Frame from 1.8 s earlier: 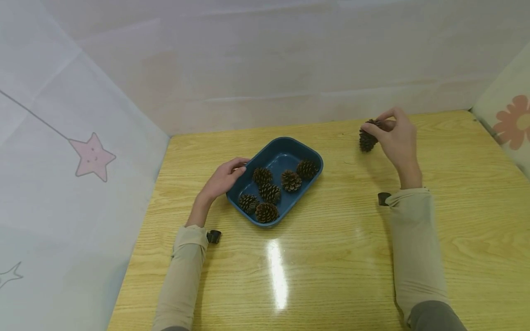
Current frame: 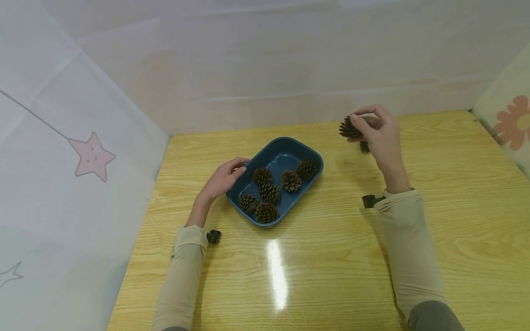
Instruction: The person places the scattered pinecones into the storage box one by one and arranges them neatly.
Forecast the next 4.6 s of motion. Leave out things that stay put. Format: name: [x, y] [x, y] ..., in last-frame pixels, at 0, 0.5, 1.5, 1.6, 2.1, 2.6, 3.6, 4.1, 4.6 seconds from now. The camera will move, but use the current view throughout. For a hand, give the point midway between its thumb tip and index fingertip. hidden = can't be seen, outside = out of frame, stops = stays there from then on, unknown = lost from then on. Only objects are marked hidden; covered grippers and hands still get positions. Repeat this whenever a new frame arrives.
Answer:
brown pinecone: [351, 127] [343, 127] [326, 133] [323, 135] [313, 139] [308, 141] [304, 146] [302, 147] [298, 150]
right hand: [345, 116] [333, 122] [316, 128] [314, 129] [303, 138] [299, 140] [294, 144] [292, 146] [288, 150]

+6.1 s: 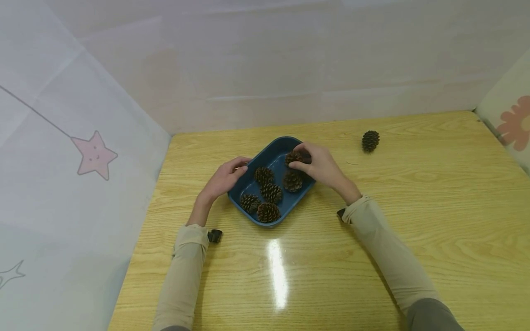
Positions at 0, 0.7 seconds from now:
brown pinecone: [296, 161] [280, 169]
right hand: [284, 159] [304, 144]

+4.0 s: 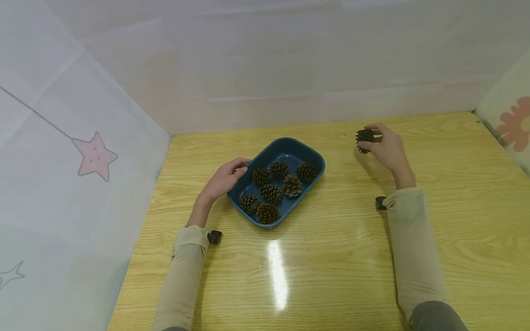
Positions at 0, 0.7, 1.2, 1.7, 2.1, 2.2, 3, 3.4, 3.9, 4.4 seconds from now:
dark brown pinecone: [365, 140] [363, 130] [361, 126] [356, 127] [344, 130] [342, 131] [330, 137] [327, 137] [323, 138] [315, 141]
right hand: [354, 135] [355, 124] [354, 120] [348, 121] [336, 125] [334, 126] [321, 132] [319, 133] [314, 135] [306, 142]

